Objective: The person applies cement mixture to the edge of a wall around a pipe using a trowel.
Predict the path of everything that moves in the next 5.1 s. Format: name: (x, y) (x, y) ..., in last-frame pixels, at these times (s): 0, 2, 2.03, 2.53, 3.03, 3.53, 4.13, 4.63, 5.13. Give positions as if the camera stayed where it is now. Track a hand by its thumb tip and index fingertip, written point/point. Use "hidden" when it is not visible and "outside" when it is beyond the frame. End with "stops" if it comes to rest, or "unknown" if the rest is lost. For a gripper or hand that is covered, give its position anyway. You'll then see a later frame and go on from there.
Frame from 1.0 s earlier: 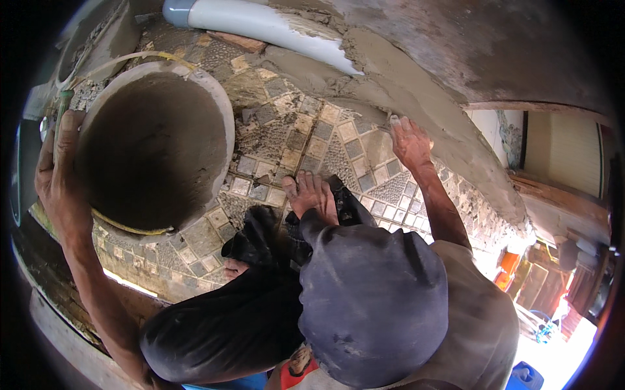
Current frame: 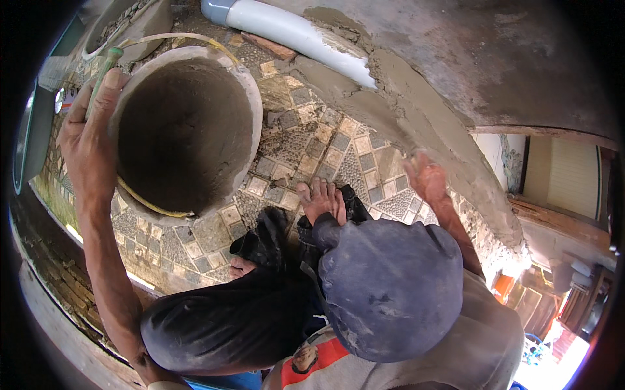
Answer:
wooden-handled trowel: (408, 154) (422, 126) (422, 125) (415, 173) (433, 156) (456, 164) (436, 174) (466, 174) (450, 203)
left hand: (116, 79)/(116, 76) (95, 89)/(102, 85) (92, 91)/(100, 87) (90, 105)/(97, 81) (89, 91)/(96, 84) (85, 110)/(87, 91) (79, 111)/(85, 85) (83, 118)/(89, 82) (91, 84)/(105, 79)
right hand: (405, 165)/(416, 154) (415, 134)/(422, 125) (416, 135)/(423, 127) (406, 182)/(415, 174) (426, 163)/(435, 161) (447, 175)/(453, 170) (431, 182)/(440, 177) (458, 183)/(465, 174) (443, 215)/(434, 220)

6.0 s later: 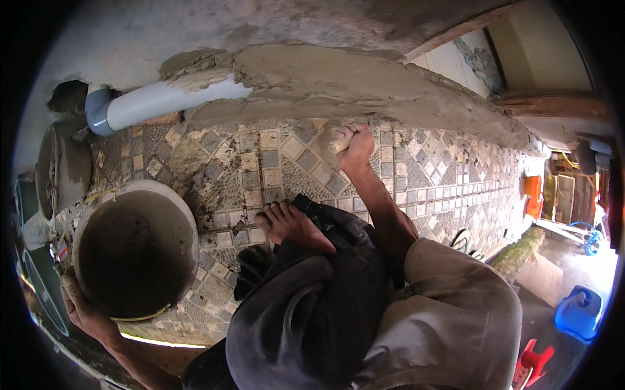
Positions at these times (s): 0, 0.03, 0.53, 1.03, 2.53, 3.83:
cement bucket with yellow handle: (135, 251) (135, 250) (131, 244) (126, 229) (119, 238) (120, 228)
wooden-handled trowel: (352, 132) (353, 131) (356, 116) (386, 153) (411, 132) (369, 128)
left hand: (65, 279)/(73, 265) (65, 279)/(72, 265) (55, 265)/(63, 250) (58, 234)/(53, 217) (52, 248)/(46, 231) (52, 236)/(49, 222)
right hand: (354, 123)/(356, 127) (355, 123)/(356, 126) (352, 108)/(351, 110) (372, 159)/(374, 160) (408, 131)/(409, 133) (365, 125)/(366, 129)

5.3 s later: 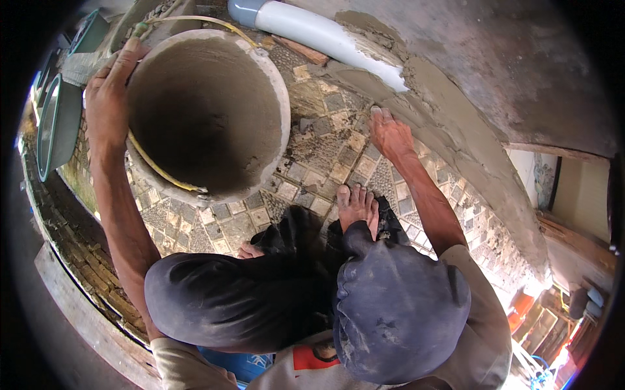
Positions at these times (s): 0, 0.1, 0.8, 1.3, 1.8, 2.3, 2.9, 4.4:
cement bucket with yellow handle: (207, 115) (206, 116) (190, 124) (189, 145) (215, 127) (207, 153) (191, 129) (330, 125)
wooden-handled trowel: (373, 101) (373, 98) (364, 128) (249, 124) (255, 131) (239, 152) (211, 161) hidden
left hand: (127, 48)/(141, 50) (132, 47)/(146, 51) (123, 54)/(144, 60) (128, 80)/(146, 77) (170, 60)/(179, 62) (175, 90)/(178, 73) (124, 89)/(139, 85) (244, 48)/(257, 60)
right hand: (375, 125)/(377, 117) (376, 121)/(380, 112) (373, 170)/(373, 164) (265, 147)/(258, 133) (281, 141)/(274, 132) (272, 161)/(275, 160) (239, 176)/(244, 172) (400, 156)/(394, 148)

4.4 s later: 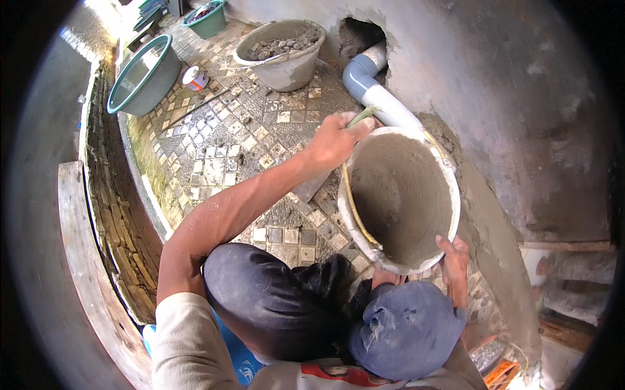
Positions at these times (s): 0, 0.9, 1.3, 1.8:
cement bucket with yellow handle: (398, 199) (207, 170) (214, 192) (210, 188)
bucket of rubble: (281, 54) (281, 54) (284, 50) (306, 124)
left hand: (368, 121)/(369, 133) (152, 207)/(163, 199) (177, 237)/(191, 237) (171, 248)/(184, 249)
right hand: (437, 238)/(434, 232) (296, 50)/(304, 60) (298, 67)/(300, 73) (343, 157)/(345, 164)

